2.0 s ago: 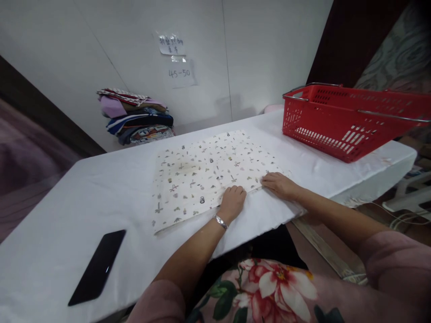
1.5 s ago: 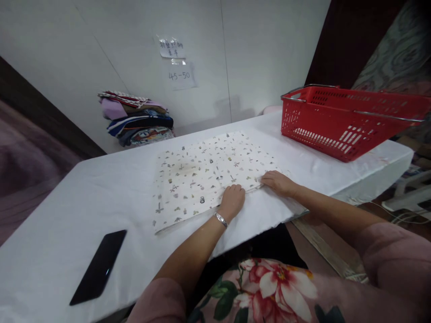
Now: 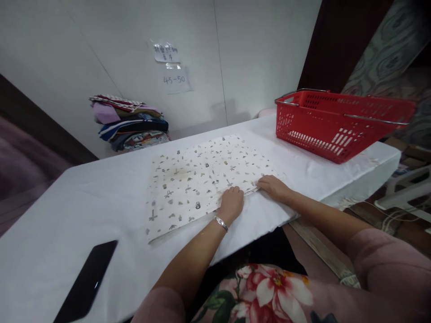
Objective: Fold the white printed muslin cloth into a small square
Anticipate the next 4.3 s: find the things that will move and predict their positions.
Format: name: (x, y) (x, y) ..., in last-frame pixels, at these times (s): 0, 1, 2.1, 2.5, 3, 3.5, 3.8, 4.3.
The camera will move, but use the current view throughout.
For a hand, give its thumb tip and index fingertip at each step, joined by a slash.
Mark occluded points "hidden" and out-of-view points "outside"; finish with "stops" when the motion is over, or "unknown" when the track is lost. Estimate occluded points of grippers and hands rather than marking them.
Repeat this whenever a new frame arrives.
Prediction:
white printed muslin cloth: (207, 175) (206, 177) (207, 176) (211, 176) (220, 171) (217, 174) stops
left hand: (239, 198)/(241, 197) (239, 200)/(242, 199) (241, 198)/(244, 200) (243, 202)/(245, 202) (245, 203)/(247, 204) (177, 231)/(176, 221) (160, 244)/(155, 238) (160, 238)/(156, 230)
right hand: (259, 187)/(254, 187) (275, 174)/(281, 176) (278, 167)/(284, 174) (280, 170)/(289, 178) (255, 198)/(248, 187) (255, 203)/(245, 189) (247, 205)/(238, 193) (244, 206)/(237, 195)

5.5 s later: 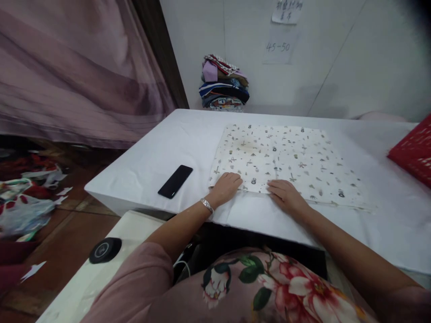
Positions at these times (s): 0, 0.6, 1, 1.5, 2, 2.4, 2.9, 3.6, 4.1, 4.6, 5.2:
left hand: (236, 184)/(241, 185) (235, 184)/(238, 186) (249, 189)/(249, 187) (247, 184)/(247, 186) (244, 181)/(246, 184) (243, 185)/(245, 188) (245, 190)/(246, 190) (246, 187)/(245, 189) (243, 189)/(248, 189) (239, 190)/(245, 192) (237, 192)/(243, 194)
right hand: (271, 194)/(266, 190) (270, 191)/(264, 189) (270, 189)/(264, 188) (271, 189)/(266, 189) (278, 186)/(272, 186) (277, 191)/(269, 191) (277, 194)/(269, 192) (278, 194)/(269, 191) (279, 194)/(271, 190) (281, 199)/(273, 198) (252, 174)/(249, 164)

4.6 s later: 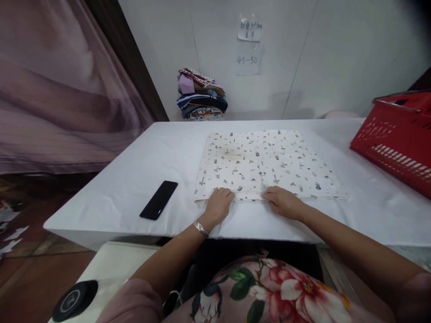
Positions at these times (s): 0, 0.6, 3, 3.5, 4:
white printed muslin cloth: (263, 164) (263, 164) (255, 165) (254, 163) (252, 160)
right hand: (269, 201)/(262, 201) (239, 180)/(235, 170) (225, 141)/(226, 136) (207, 146)/(210, 140) (204, 149)/(207, 144)

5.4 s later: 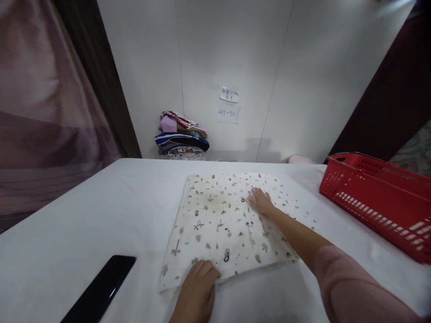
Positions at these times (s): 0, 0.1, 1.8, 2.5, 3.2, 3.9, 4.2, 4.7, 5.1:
white printed muslin cloth: (234, 217) (235, 218) (256, 221) (253, 218) stops
left hand: (207, 288)/(221, 283) (207, 289)/(221, 284) (238, 269)/(241, 264) (266, 270)/(264, 263) (266, 255)/(266, 258) (261, 257)/(264, 260) (260, 259)/(264, 262) (267, 265)/(266, 265) (266, 264)/(266, 265)
right hand: (250, 198)/(253, 192) (260, 202)/(262, 196) unknown

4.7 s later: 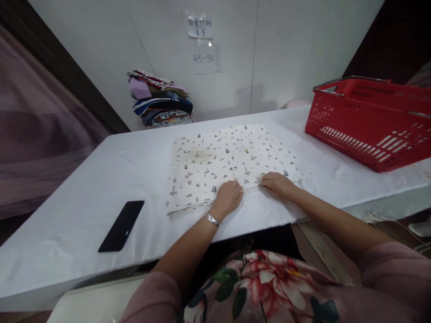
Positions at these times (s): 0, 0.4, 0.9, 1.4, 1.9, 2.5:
right hand: (263, 186)/(261, 189) (264, 185)/(261, 189) (268, 185)/(260, 185) (267, 186)/(259, 187) (264, 183)/(259, 185) (242, 176)/(237, 173)

